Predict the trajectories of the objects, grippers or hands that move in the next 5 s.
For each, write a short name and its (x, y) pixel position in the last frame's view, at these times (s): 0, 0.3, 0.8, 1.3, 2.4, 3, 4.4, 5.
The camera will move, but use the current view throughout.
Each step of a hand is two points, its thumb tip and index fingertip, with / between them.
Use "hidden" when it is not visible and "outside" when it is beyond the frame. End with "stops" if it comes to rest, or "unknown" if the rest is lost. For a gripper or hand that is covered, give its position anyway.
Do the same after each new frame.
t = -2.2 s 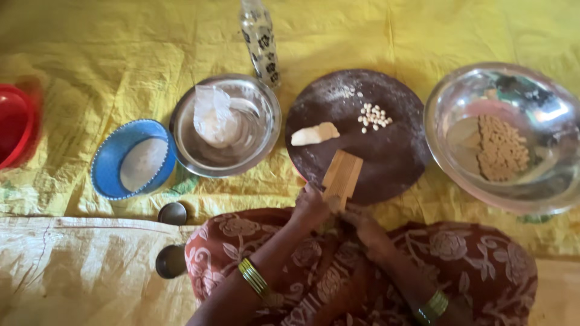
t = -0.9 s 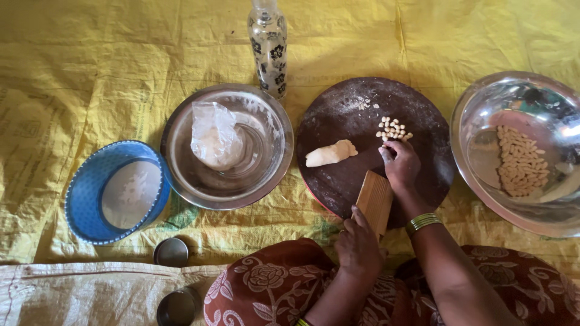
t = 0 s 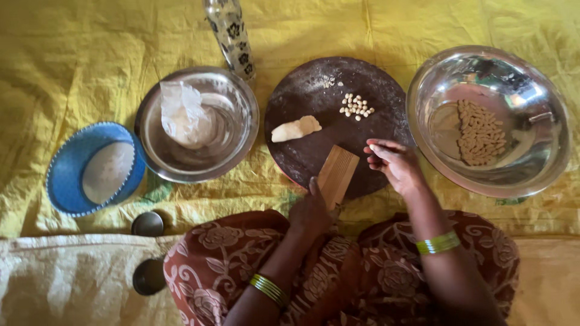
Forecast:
small dough piece: (372, 147) (363, 148) (347, 147) hidden hidden hidden (345, 155) (344, 153)
right hand: (377, 149)/(372, 144) (368, 147)/(360, 151) (350, 151)/(348, 149) (343, 157)/(344, 153) (340, 165)/(344, 161) (340, 168)/(351, 152) (347, 151)/(352, 150) (343, 156)/(349, 151)

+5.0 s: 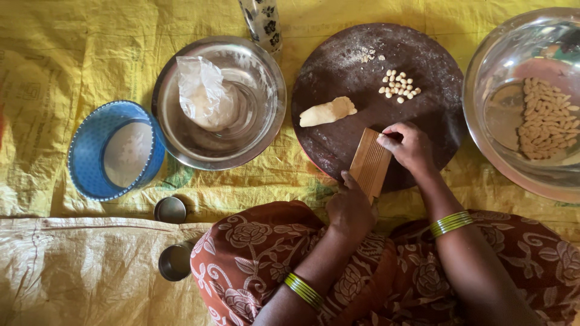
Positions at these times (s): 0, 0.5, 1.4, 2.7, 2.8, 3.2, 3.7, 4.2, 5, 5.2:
small dough piece: (382, 137) (417, 110) stops
small dough piece: hidden hidden hidden hidden hidden (377, 153) (383, 144) (385, 143) (431, 115) (428, 109)
left hand: (377, 205)/(340, 171) (377, 207)/(342, 171) (373, 208)/(340, 171) (365, 205)/(336, 167) stops
right hand: (379, 138)/(387, 132) (432, 116)/(436, 106) (403, 128)/(399, 121) (376, 155)/(392, 133) (375, 154)/(390, 134) (377, 151)/(390, 138) (390, 136)/(392, 135) (397, 132)/(399, 131) (433, 116)/(440, 115) (435, 117)/(437, 108)

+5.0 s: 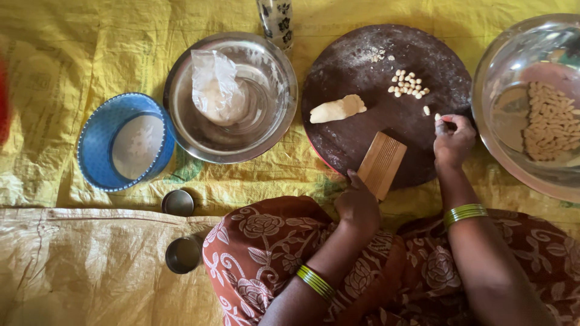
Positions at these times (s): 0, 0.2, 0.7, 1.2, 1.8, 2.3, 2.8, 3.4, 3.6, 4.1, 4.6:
small dough piece: hidden hidden hidden hidden (407, 117) (406, 122) (391, 148) (389, 146) (389, 145) (388, 143) (388, 136)
left hand: (371, 205)/(345, 171) (371, 206)/(345, 171) (373, 208)/(346, 171) (368, 203)/(345, 172) (368, 206)/(346, 173) (368, 207)/(346, 173) (374, 203)/(345, 167) (379, 210)/(348, 168) (381, 214)/(349, 168) (389, 201)/(354, 155) (387, 202)/(352, 157)
right hand: (437, 119)/(443, 118) (439, 120)/(441, 112) (438, 116)/(443, 97) (432, 121)/(429, 93) (441, 120)/(438, 116) (404, 126)/(407, 120) (393, 148)/(396, 143) (383, 153)/(387, 148) (382, 157)/(386, 151) (387, 143)/(394, 136) (387, 135)/(397, 130)

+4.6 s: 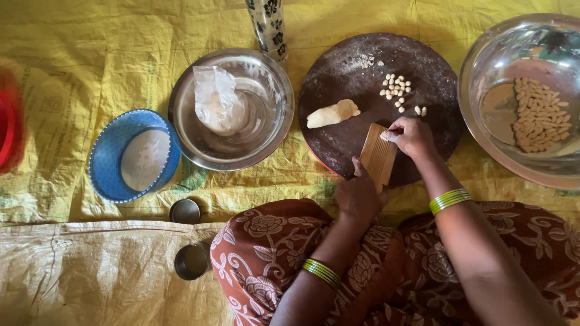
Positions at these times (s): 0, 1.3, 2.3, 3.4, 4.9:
small dough piece: (384, 136) (386, 132) (427, 111) stops
small dough piece: (401, 110) (401, 110) (401, 110) (399, 124) (381, 139)
right hand: (383, 135)/(392, 129) (385, 131)/(393, 127) (430, 110)/(431, 109) (400, 126)/(402, 122) (381, 140)/(388, 131)

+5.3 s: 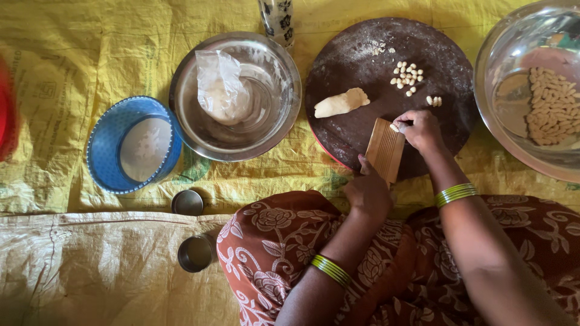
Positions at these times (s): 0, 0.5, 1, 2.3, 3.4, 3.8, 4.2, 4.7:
small dough piece: (394, 128) (395, 128) (434, 110) (448, 98) stops
small dough piece: (409, 93) (409, 93) (409, 93) (410, 93) (397, 131) (389, 137) (390, 139) (391, 133)
right hand: (396, 124)/(397, 121) (401, 120)/(407, 118) (435, 112)/(438, 106) (413, 108)/(413, 87) (398, 131)/(400, 128) (389, 140)/(391, 132) (389, 141)/(400, 123) (391, 131)/(400, 124)

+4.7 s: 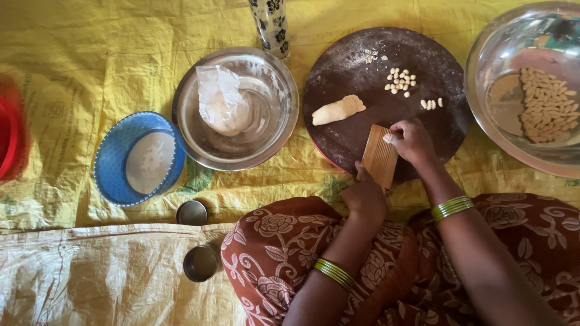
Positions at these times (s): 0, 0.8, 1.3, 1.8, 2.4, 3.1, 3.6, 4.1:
small dough piece: (387, 138) (393, 131) (433, 114) (435, 103) stops
small dough piece: (407, 94) (407, 94) (407, 94) (407, 94) (405, 100) (416, 115) (418, 120) (399, 136)
right hand: (387, 135)/(395, 129) (399, 130)/(403, 128) (433, 113)/(437, 113) (438, 104)/(440, 101) (408, 107)/(410, 96) (412, 115)/(419, 107) (415, 120)/(420, 117) (400, 135)/(401, 132)

